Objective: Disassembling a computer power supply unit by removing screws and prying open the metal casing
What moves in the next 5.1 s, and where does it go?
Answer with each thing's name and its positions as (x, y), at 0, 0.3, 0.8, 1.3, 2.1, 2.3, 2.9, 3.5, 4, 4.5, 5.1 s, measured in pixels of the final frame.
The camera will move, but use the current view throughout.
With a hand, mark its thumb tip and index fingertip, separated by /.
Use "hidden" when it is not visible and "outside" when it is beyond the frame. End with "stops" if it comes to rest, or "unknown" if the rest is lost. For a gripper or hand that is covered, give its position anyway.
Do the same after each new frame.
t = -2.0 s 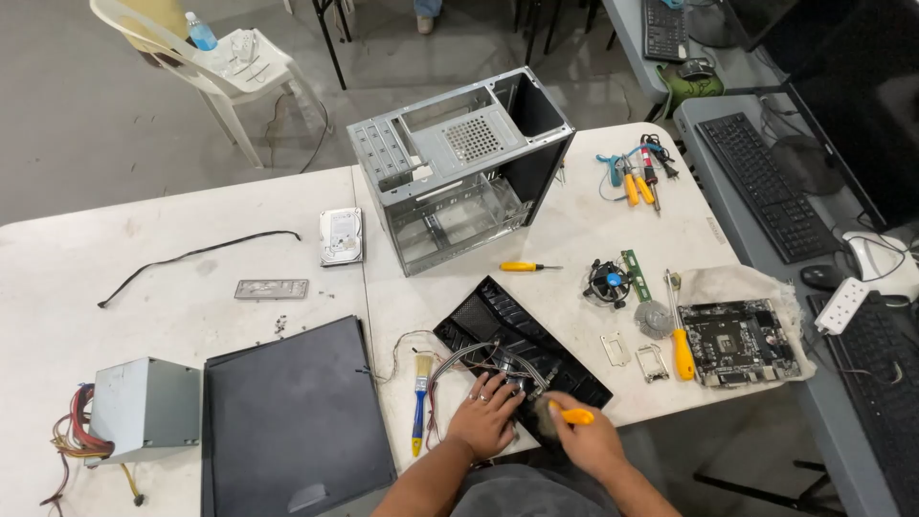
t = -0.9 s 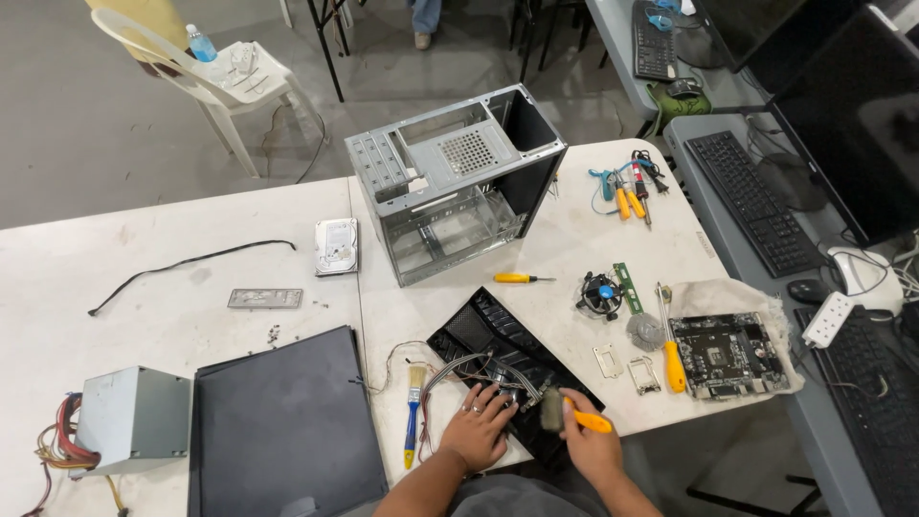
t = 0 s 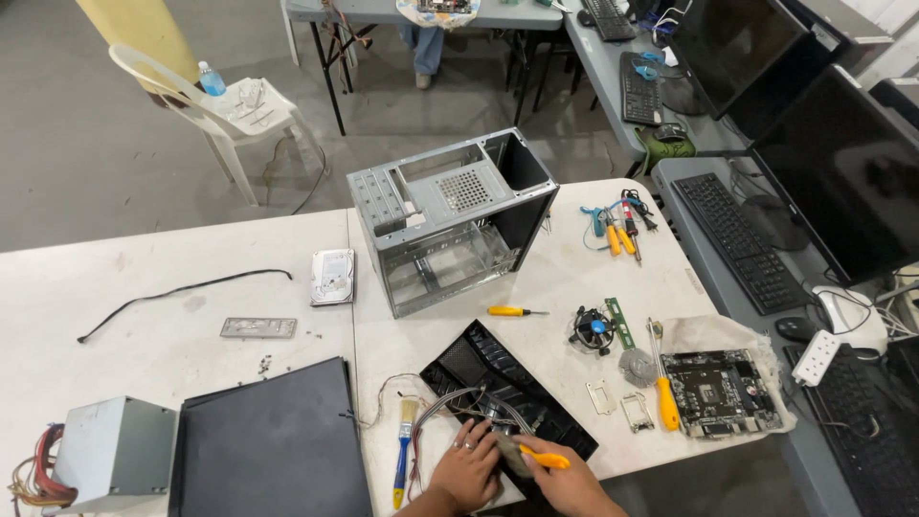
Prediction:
wide orange-handled paintbrush: (534, 458) (534, 468) (526, 476) (550, 463) (584, 439) (561, 460) (562, 454) (539, 446) (522, 443) (518, 447) (525, 436)
large yellow-handled screwdriver: (665, 391) (665, 391) (665, 391) (665, 391) (665, 391) (665, 391) (665, 391) (662, 380) (679, 372) (669, 293) (621, 393)
left hand: (500, 478)/(500, 447) (501, 480)/(508, 444) (499, 481)/(509, 442) (502, 479)/(509, 441) (496, 474)/(507, 444) (495, 472)/(503, 452) (466, 469)/(467, 443) (511, 465)/(524, 428) (504, 462)/(510, 429) (500, 468)/(507, 434) (509, 459)/(512, 425)
right hand: (524, 454)/(513, 440) (525, 469)/(516, 455) (516, 476)/(507, 462) (537, 454)/(527, 443) (574, 428)/(566, 416) (547, 452)/(540, 439) (555, 443)/(545, 435) (662, 396)/(676, 387) (676, 385)/(681, 386) (683, 281)/(659, 269) (629, 378)/(618, 375)

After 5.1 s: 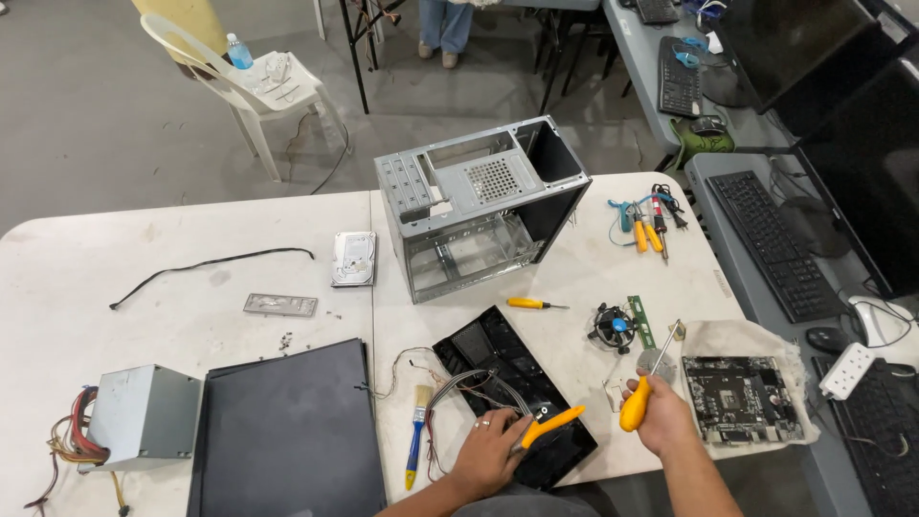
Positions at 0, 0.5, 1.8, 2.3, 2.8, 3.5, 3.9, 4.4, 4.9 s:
black plastic front panel with wires: (511, 392) (514, 397) (539, 376) (539, 376) (539, 376) (539, 376) (525, 374) (508, 382) (501, 379)
wide orange-handled paintbrush: (543, 427) (553, 446) (563, 448) (565, 452) (561, 448) (557, 430) (567, 424) (573, 428) (564, 418)
large yellow-handled screwdriver: (642, 391) (635, 388) (665, 348) (660, 331) hidden hidden hidden hidden hidden
left hand: (526, 448)/(530, 415) (521, 455)/(534, 439) (569, 458)/(565, 441) (562, 469)/(558, 455) (564, 455)/(554, 459) (564, 450)/(553, 447) (545, 455)/(534, 422) (515, 463)/(520, 427) (516, 464)/(517, 433)
right hand: (650, 376)/(639, 372) (645, 369)/(637, 365) (667, 329)/(659, 331) (655, 316)/(652, 319) outside (581, 425)/(565, 400) (567, 428)/(562, 422) (570, 425)/(566, 417) (563, 419)/(558, 412)

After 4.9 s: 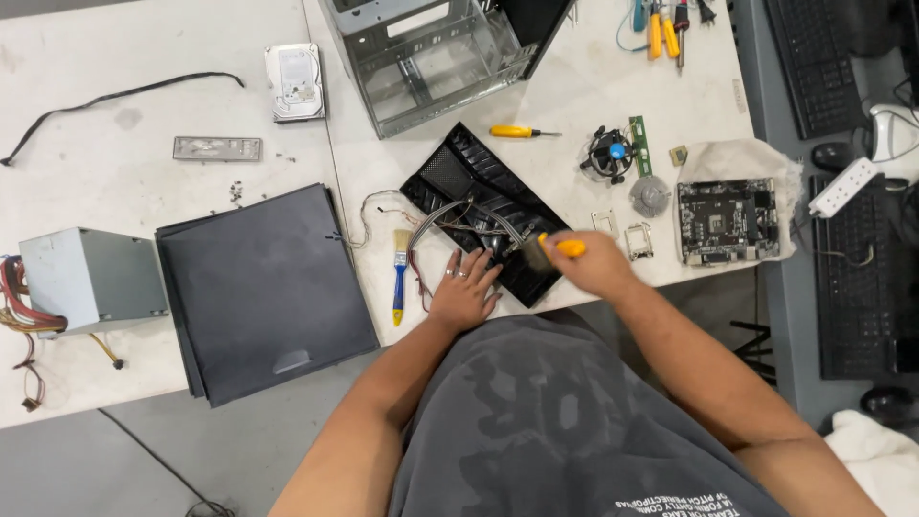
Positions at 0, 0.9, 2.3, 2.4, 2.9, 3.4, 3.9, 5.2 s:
black plastic front panel with wires: (485, 213) (492, 221) (504, 221) (503, 220) (509, 218) (518, 221) (523, 228) (124, 139)
wide orange-handled paintbrush: (553, 248) (550, 223) (604, 215) (616, 218) (624, 222) (626, 213) (626, 235) (618, 207)
left hand: (501, 294)/(501, 266) (510, 299)/(501, 266) (518, 299)/(503, 269) (518, 298)/(504, 269) (519, 296)/(509, 272) (518, 298)/(513, 281) (502, 274)/(476, 257) (68, 283)/outside
right hand: (551, 250)/(546, 243) (543, 221)/(540, 214) (557, 219)/(549, 216) (571, 223)/(573, 224) (584, 229)/(581, 230) (582, 212)/(574, 209) (583, 228)/(571, 226) (607, 195)/(591, 197)

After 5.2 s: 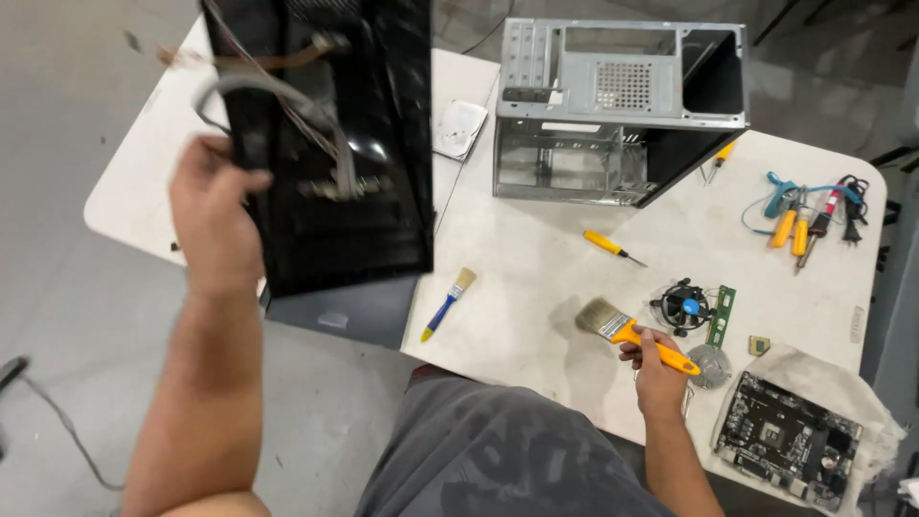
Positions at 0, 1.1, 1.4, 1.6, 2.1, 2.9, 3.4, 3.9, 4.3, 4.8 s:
black plastic front panel with wires: (330, 122) (460, 82) (459, 89) (463, 88) (456, 120) stops
wide orange-handled paintbrush: (633, 335) (584, 430) (582, 427) (588, 424) (599, 382) (588, 366) (587, 315) (574, 238) stops
gray metal power supply unit with cables: (258, 194) (258, 194) (258, 194) (258, 194) (258, 194) (246, 188) (188, 159) (488, 288) (534, 321) (529, 332)
left hand: (257, 179)/(237, 153) (428, 103)/(432, 105) (427, 104)/(435, 101) (433, 105)/(439, 105) (320, 144)/(316, 134) (262, 190)/(220, 163) (212, 171)/(160, 176) (463, 319)/(484, 265) (529, 341)/(551, 319) (525, 361)/(551, 359)
right hand: (649, 332)/(635, 327) (590, 414)/(581, 415) (588, 413)/(581, 411) (592, 409)/(585, 408) (597, 368)/(589, 367) (590, 352)/(583, 350) (592, 309)/(585, 302) (617, 361)/(607, 359) (697, 428)/(684, 422) (587, 335)/(570, 339)

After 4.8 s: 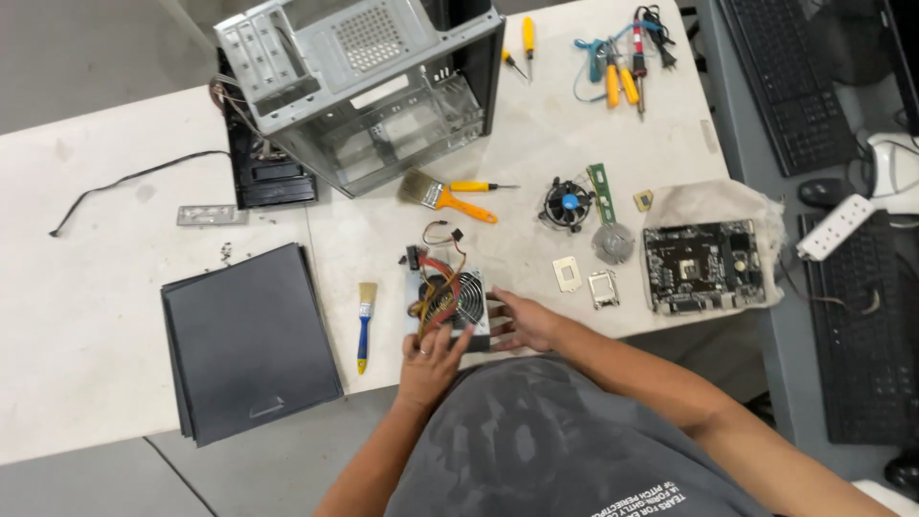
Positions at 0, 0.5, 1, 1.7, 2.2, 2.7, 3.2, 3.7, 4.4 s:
small yellow-handled screwdriver: (627, 80) (627, 80) (627, 80) (625, 82) (630, 167) (523, 289) (497, 281) stops
left hand: (449, 346)/(471, 330) (463, 346)/(453, 321) (425, 326)/(393, 306) (405, 323)/(382, 314) (398, 325)/(389, 318) (404, 333)/(373, 336) (436, 300)/(425, 266) (407, 308)/(401, 298) (469, 294)/(470, 278)
right hand: (494, 287)/(487, 296) (475, 309)/(487, 310) (534, 236)/(538, 249) (617, 88)/(638, 86) (634, 175)/(634, 168) (525, 279)/(523, 277) (485, 279)/(494, 278) stops

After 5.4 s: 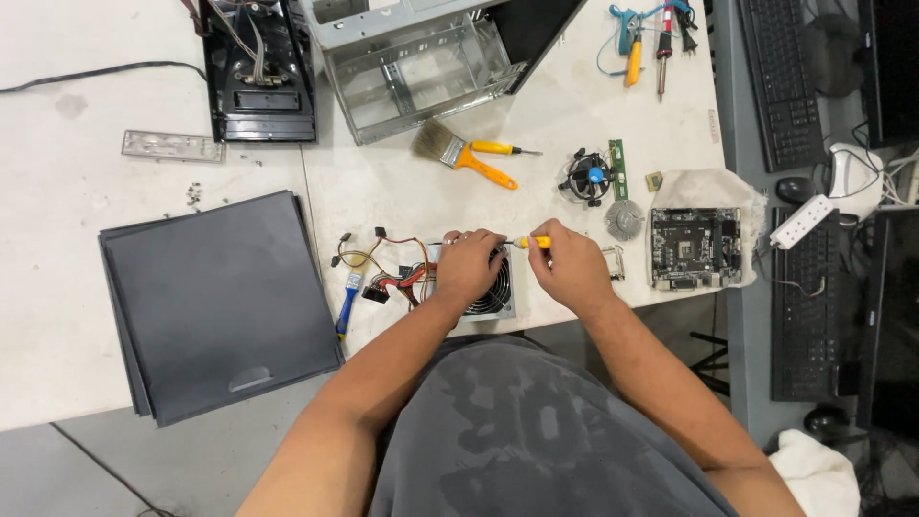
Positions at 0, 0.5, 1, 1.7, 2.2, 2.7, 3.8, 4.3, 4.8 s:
small yellow-handled screwdriver: (531, 243) (529, 238) (510, 229) (505, 232) (513, 237) (522, 242) hidden (601, 224) (605, 251)
right hand: (530, 241)/(539, 239) (524, 237)/(543, 237) (520, 237)/(513, 223) (515, 240)/(509, 227) (518, 229)/(522, 217) (510, 243)/(515, 225) (525, 252)/(518, 243) (602, 225)/(598, 216) (620, 246)/(610, 245)

